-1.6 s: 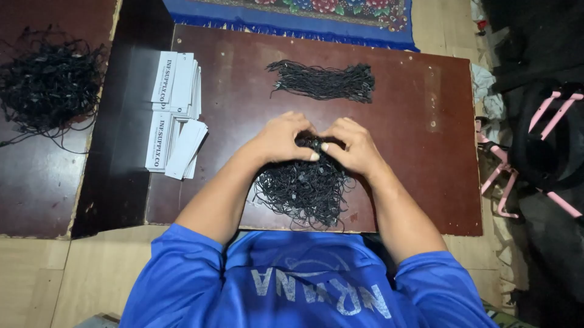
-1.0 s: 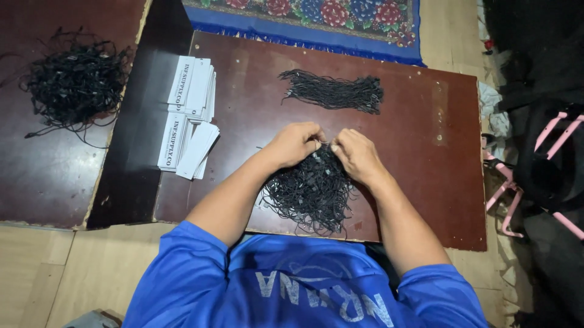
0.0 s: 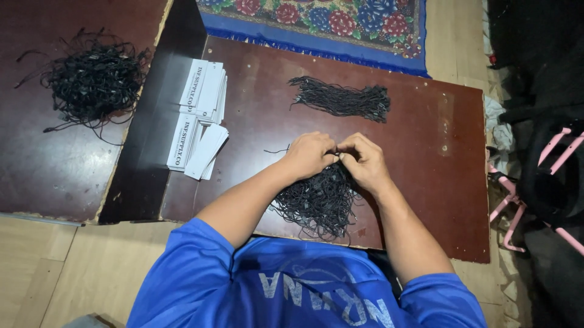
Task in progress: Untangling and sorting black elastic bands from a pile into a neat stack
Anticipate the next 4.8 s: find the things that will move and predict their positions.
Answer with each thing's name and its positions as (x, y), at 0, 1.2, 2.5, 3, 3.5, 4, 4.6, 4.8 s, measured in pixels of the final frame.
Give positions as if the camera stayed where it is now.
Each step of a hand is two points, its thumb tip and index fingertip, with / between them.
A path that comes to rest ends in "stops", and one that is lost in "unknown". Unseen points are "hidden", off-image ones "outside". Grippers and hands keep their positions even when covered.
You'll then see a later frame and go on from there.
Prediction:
black elastic band: (336, 153) (337, 147) (342, 147) (341, 148) (344, 132) (336, 124) stops
left hand: (336, 159)/(329, 154) (329, 154)/(328, 152) (338, 153)/(339, 155) (335, 157)/(344, 153) (325, 131)/(327, 134) (298, 113)/(295, 113) (294, 113)/(295, 107) (290, 115)/(291, 114)
right hand: (342, 154)/(339, 149) (350, 146)/(347, 141) (349, 145)/(348, 143) (352, 143)/(350, 140) (366, 136)/(367, 132) (380, 129)/(380, 125) (382, 130)/(380, 124) (384, 133)/(379, 128)

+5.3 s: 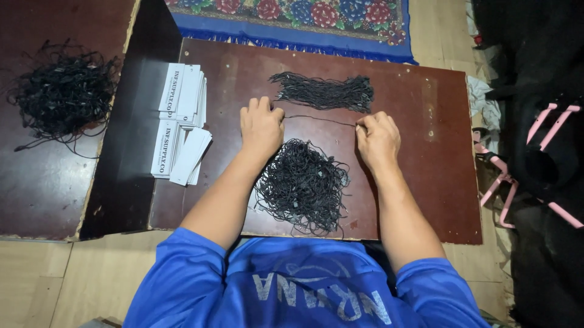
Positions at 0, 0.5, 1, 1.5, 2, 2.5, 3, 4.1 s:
left hand: (279, 120)/(278, 122) (280, 122)/(279, 119) (288, 129)/(288, 126) (295, 129)/(294, 127) (305, 138)/(309, 122) (308, 137)/(310, 122) (306, 133)/(310, 120) (309, 149)/(310, 144)
right hand: (359, 129)/(359, 125) (369, 126)/(363, 125) (358, 134)/(354, 126) (358, 130)/(351, 127) (343, 136)/(341, 124) (331, 139)/(329, 127) (324, 137)/(323, 119) (323, 154)/(329, 150)

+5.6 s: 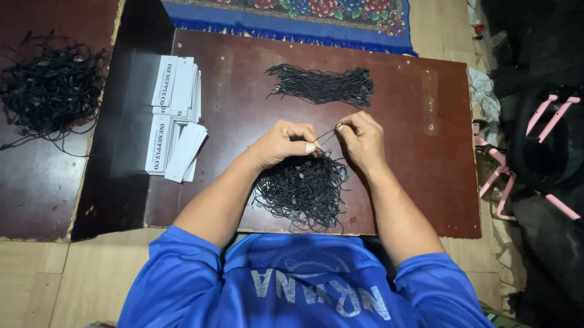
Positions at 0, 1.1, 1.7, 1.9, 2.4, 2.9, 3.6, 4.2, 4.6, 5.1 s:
black elastic band: (326, 134) (325, 120) (324, 127) (324, 127) (327, 117) (320, 109) (320, 110) (324, 110) hidden hidden
left hand: (317, 151)/(319, 152) (303, 127)/(303, 127) (284, 112)/(283, 110) (308, 125)/(309, 105) (298, 116)/(296, 120) (284, 109)/(282, 108) (283, 114)/(277, 112) (317, 140)/(315, 125) (318, 139)/(311, 114) (319, 132)/(317, 110)
right hand: (340, 126)/(340, 125) (349, 119)/(349, 115) (354, 118)/(355, 114) (346, 121)/(344, 118) (359, 113)/(360, 113) (358, 116)/(359, 115) (363, 114)/(361, 110) (333, 132)/(333, 122) (329, 131)/(332, 112) (318, 133)/(320, 110)

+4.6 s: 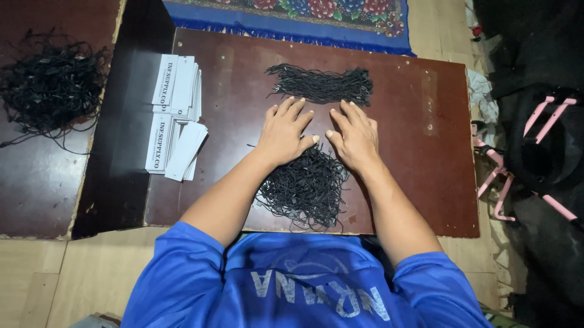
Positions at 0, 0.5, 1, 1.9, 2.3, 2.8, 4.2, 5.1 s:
black elastic band: hidden hidden hidden hidden hidden (318, 134) (328, 122) (318, 113)
left hand: (318, 138)/(312, 114) (319, 132)/(317, 110) (320, 134)/(315, 114) (305, 134)/(308, 130) (307, 139)/(302, 137) (311, 131)/(311, 125) (312, 131)/(315, 132) (280, 108)/(277, 106)
right hand: (329, 131)/(333, 112) (318, 133)/(320, 110) (319, 135)/(320, 112) (327, 136)/(325, 121) (327, 136)/(325, 122) (325, 136)/(322, 126) (354, 117)/(352, 114) (359, 117)/(357, 110)

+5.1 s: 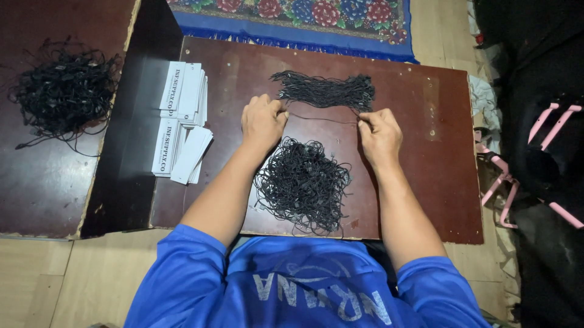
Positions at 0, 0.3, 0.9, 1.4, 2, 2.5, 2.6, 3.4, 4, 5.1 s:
black elastic band: hidden hidden hidden hidden hidden hidden hidden hidden (335, 147) (321, 120)
left hand: (285, 114)/(281, 112) (278, 112)/(278, 110) (314, 139)/(313, 124) (314, 137)/(308, 116) (309, 132)/(303, 114) (304, 125)/(297, 124) (305, 128)/(300, 127) (325, 147)/(328, 123) (322, 143)/(326, 142) (284, 111)/(282, 111)
right hand: (362, 123)/(361, 117) (374, 123)/(367, 115) (349, 133)/(344, 126) (345, 132)/(344, 119) (346, 132)/(347, 119) (331, 140)/(330, 137) (329, 143)/(328, 141) (334, 143)/(335, 141) (350, 130)/(351, 130) (360, 123)/(361, 122)

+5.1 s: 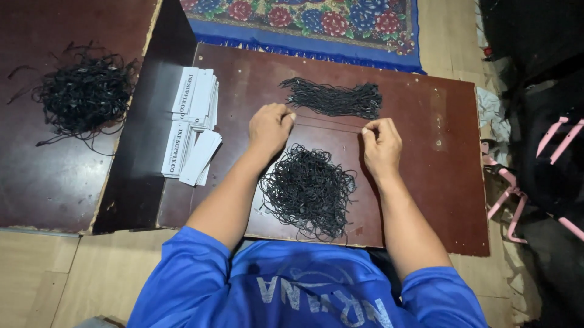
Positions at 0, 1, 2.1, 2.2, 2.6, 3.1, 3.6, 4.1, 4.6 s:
left hand: (292, 116)/(290, 117) (312, 143)/(316, 139) (328, 152)/(327, 133) (329, 149)/(326, 129) (325, 144)/(319, 123) (320, 141)/(316, 120) (309, 129)/(311, 123) (318, 148)/(315, 143) (314, 151)/(310, 151)
right hand: (366, 130)/(368, 129) (349, 146)/(345, 145) (347, 143)/(345, 133) (346, 141)/(347, 129) (343, 141)/(346, 125) (347, 141)/(349, 130) (343, 141)/(342, 132) (338, 147)/(336, 137) (338, 147)/(335, 137)

